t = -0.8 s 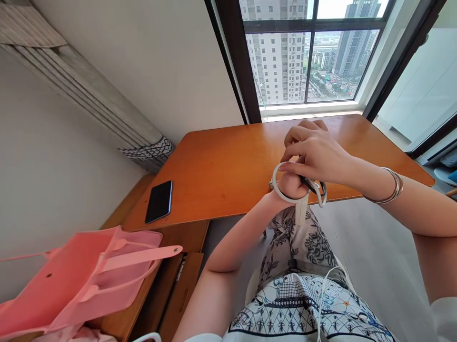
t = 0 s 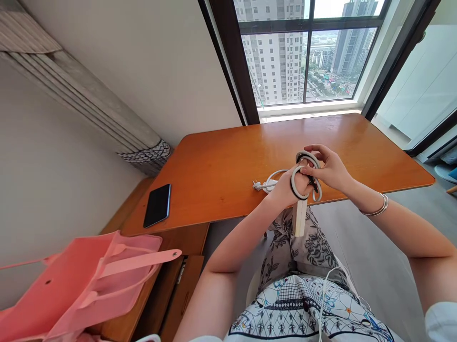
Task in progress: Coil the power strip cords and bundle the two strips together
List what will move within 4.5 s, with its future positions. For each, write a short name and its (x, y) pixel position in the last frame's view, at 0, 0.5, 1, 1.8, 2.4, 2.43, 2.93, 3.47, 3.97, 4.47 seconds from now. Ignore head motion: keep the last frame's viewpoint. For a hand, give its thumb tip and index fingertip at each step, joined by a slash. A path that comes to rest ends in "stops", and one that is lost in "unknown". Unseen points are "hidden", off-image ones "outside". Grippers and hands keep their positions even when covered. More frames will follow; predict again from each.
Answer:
yellow power strip with black cord: (300, 218) (299, 223) (299, 224) (305, 220) (307, 220) (307, 220) (311, 206) (315, 196) (314, 195) (296, 169)
white power strip with white cord: (271, 185) (267, 188) (264, 188) (282, 194) (289, 198) (289, 197) (288, 186) (287, 182) (286, 180) (285, 166)
left hand: (311, 181)/(314, 173) (304, 192)/(306, 191) (305, 196)/(306, 189) (306, 182)/(303, 171) (305, 175)/(304, 174) (306, 175)/(303, 174) (307, 172)/(302, 163) (297, 148)/(306, 149) (292, 140)/(296, 135) (304, 181)/(279, 148)
right hand: (299, 169)/(303, 152) (303, 183)/(302, 164) (301, 186)/(300, 166) (305, 178)/(297, 170) (305, 177)/(302, 172) (305, 178)/(301, 173) (312, 153)/(320, 146) (310, 129)/(309, 120) (296, 123)/(304, 132) unknown

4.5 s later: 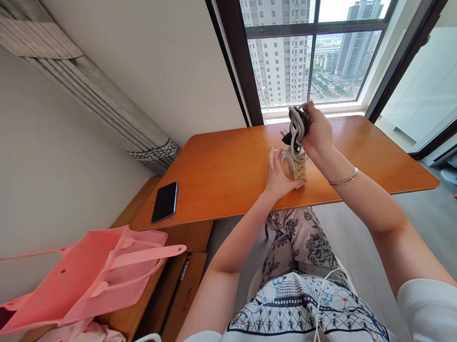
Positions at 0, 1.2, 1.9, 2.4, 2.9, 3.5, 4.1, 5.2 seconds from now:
yellow power strip with black cord: (298, 169) (267, 173) (230, 162) (203, 166) (201, 167) stops
white power strip with white cord: (287, 166) (281, 178) (240, 168) (215, 168) (213, 168) stops
left hand: (306, 181)/(281, 149) (273, 166)/(276, 158) (241, 157)/(237, 157) (209, 157)/(206, 164) unknown

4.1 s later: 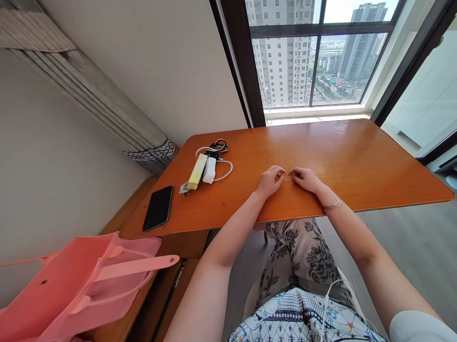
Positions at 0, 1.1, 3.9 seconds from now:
right hand: (292, 177)/(287, 177) (292, 178)/(287, 178) (339, 134)/(338, 119)

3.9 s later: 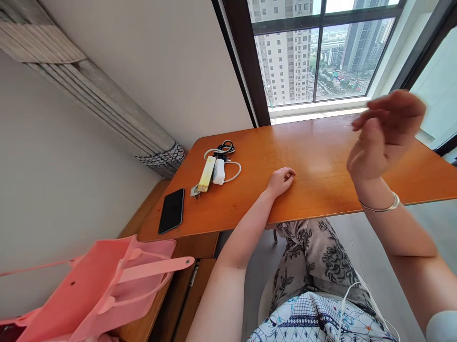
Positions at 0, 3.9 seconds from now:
right hand: (358, 127)/(357, 110) outside

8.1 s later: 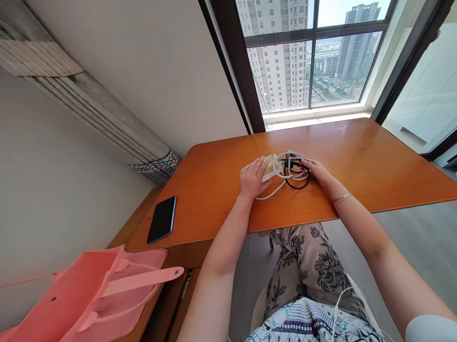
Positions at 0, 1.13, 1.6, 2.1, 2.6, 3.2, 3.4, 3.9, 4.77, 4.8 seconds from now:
yellow power strip with black cord: (266, 165) (268, 170) (252, 163) (235, 162) (245, 161) (244, 162) (239, 161) (224, 162) stops
white power strip with white cord: (268, 176) (272, 179) (255, 168) (241, 164) (249, 165) (250, 165) (244, 164) (233, 165) stops
left hand: (267, 179)/(268, 161) (277, 180)/(281, 166) (256, 175)/(249, 156) (247, 171)/(230, 156) (254, 172)/(240, 155) (255, 172)/(238, 155) (251, 170)/(232, 155) (240, 169)/(219, 160) stops
right hand: (300, 158)/(296, 163) (332, 147)/(320, 142) (320, 155)/(320, 143) (331, 151)/(331, 149) (316, 156)/(317, 149) (319, 154)/(324, 152) (316, 150)/(314, 155) (348, 145)/(350, 145) (307, 163)/(308, 167) (308, 161)/(309, 165)

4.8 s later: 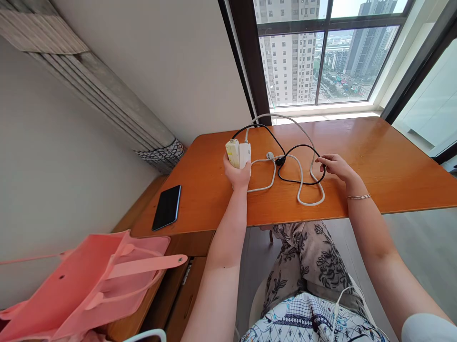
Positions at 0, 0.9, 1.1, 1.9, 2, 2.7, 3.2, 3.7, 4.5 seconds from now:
yellow power strip with black cord: (233, 154) (235, 154) (239, 153) (254, 158) (248, 155) (280, 160) (283, 163) (292, 176) (275, 190)
white power strip with white cord: (245, 155) (247, 156) (249, 157) (260, 169) (262, 164) (262, 164) (262, 164) (262, 164) hidden
left hand: (247, 162)/(227, 151) (249, 163)/(230, 150) (252, 164)/(233, 150) (255, 163)/(249, 153) (252, 159)/(244, 151) (281, 170)/(274, 157) (285, 171)/(279, 157) (300, 185)/(299, 161) (253, 121)/(260, 145)
right hand: (315, 158)/(316, 162) (344, 140)/(339, 142) (363, 139)/(350, 138) (360, 140)/(367, 132) (346, 145)/(351, 137) (310, 159)/(308, 158) (325, 144)/(320, 150) unknown

